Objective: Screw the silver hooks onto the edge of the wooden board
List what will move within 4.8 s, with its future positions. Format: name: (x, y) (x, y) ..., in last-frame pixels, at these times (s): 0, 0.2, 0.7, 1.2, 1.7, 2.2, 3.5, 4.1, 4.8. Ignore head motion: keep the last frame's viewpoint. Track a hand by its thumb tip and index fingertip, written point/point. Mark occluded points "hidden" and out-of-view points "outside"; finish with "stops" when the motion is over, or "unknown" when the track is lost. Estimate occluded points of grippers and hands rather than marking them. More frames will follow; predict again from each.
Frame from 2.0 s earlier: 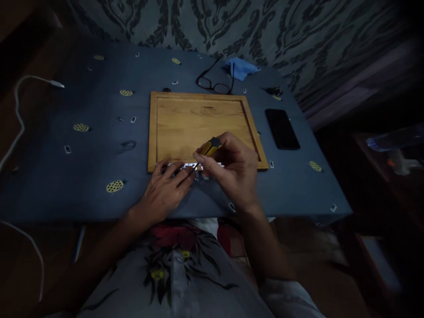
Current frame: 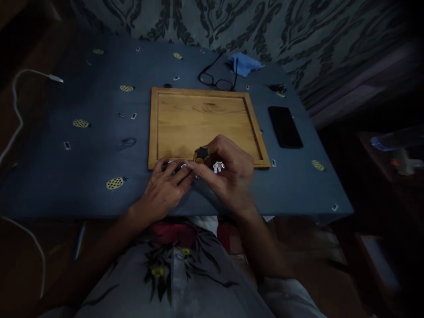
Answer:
yellow and black screwdriver: (201, 157) (226, 147) (223, 148) (219, 149) (220, 151) (222, 152) (226, 151) (219, 150) (219, 151)
right hand: (184, 158)/(202, 162) (209, 142)/(218, 152) (212, 143)/(222, 154) (204, 152)/(209, 149) (199, 150)/(216, 157) (204, 154)/(213, 154) (219, 145)/(231, 152) (210, 150)/(213, 144) (207, 151)/(212, 146)

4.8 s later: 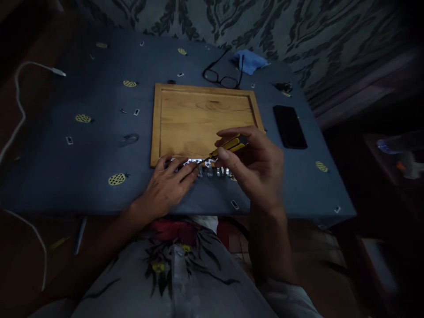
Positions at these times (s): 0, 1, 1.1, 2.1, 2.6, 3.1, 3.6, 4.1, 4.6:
right hand: (212, 148)/(217, 144) (229, 142)/(234, 147) (228, 143)/(232, 148) (211, 150)/(218, 154) (217, 146)/(219, 145) (221, 146)/(223, 148) (212, 150)/(215, 150) (212, 155)/(214, 147) (207, 152)/(218, 150)

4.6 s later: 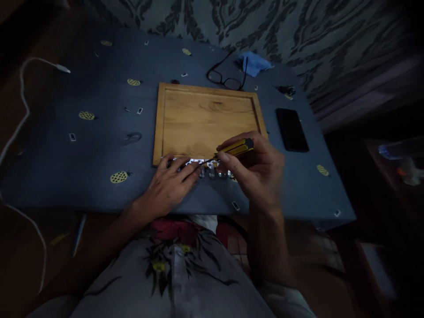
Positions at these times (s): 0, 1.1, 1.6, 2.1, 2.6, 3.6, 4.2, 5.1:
yellow and black screwdriver: (228, 151) (243, 151) (233, 152) (229, 152) (229, 151) (230, 148) (225, 145) hidden
left hand: (195, 178)/(201, 168) (195, 178)/(200, 170) (194, 178)/(200, 172) (194, 178)/(200, 171) (192, 175)/(199, 171) (190, 173)/(197, 169) (191, 174)/(197, 170) (191, 175)/(191, 151)
right hand: (212, 152)/(222, 150) (240, 145)/(236, 146) (228, 150)/(225, 150) (220, 151)/(218, 152) (222, 152)/(218, 153) (221, 147)/(220, 149) (217, 138)/(224, 153) unknown

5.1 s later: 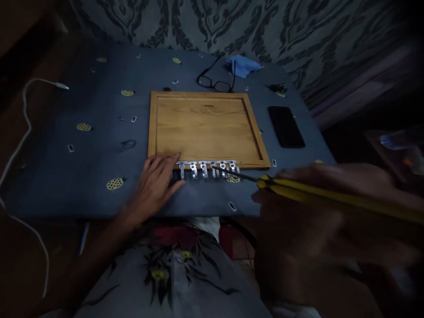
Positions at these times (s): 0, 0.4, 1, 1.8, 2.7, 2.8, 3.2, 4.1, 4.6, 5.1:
yellow and black screwdriver: hidden hidden (227, 155) (208, 149) (202, 145) (202, 145) (199, 145) (267, 163) (296, 172) (290, 173)

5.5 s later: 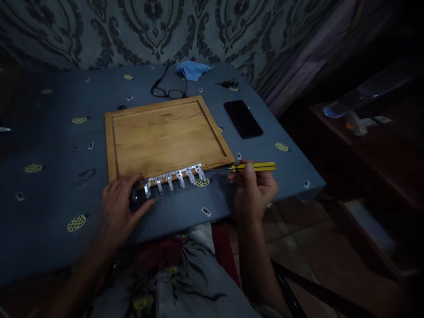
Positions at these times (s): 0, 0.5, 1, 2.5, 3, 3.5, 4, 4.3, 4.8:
yellow and black screwdriver: (241, 168) (246, 169) (247, 169) (220, 151) (217, 151) (215, 148) (255, 152) (259, 159) (248, 156)
left hand: (150, 194)/(143, 176) (199, 191)/(197, 164) (204, 184)/(200, 156) (200, 179)/(197, 157) (200, 178)/(197, 158) (199, 179)/(196, 160) (199, 179)/(197, 160) (200, 180)/(198, 161) (194, 179)/(192, 159)
right hand: (248, 162)/(241, 162) (252, 162)/(245, 163) (253, 163)/(245, 163) (203, 153)/(212, 155) (204, 154)/(203, 152) (199, 149)/(208, 159) (257, 144)/(248, 145) (260, 153)/(251, 153) (254, 151)/(244, 149)

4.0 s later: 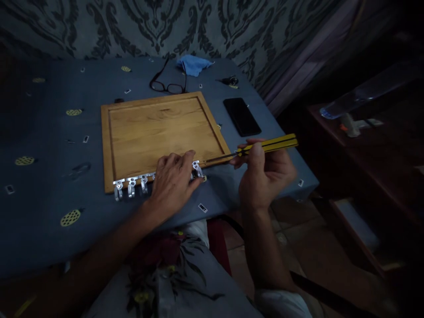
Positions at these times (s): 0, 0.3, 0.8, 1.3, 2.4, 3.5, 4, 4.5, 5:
yellow and black screwdriver: (253, 148) (257, 156) (246, 153) (208, 141) (174, 132) stops
small metal key ring clip: (80, 170) (80, 170) (80, 170) (80, 170) (80, 170) hidden hidden (187, 177) (197, 176)
left hand: (196, 176)/(195, 156) (197, 176)/(196, 157) (191, 176)/(190, 155) (121, 172)/(120, 162) (63, 170)/(68, 166) unknown
right hand: (256, 141)/(247, 142) (259, 150)/(249, 149) (253, 148)/(242, 146) (211, 131)/(214, 128) (211, 128)/(217, 125) (203, 181)/(190, 175) (200, 194)/(191, 182) (201, 199)/(198, 186) (207, 195)/(202, 190)

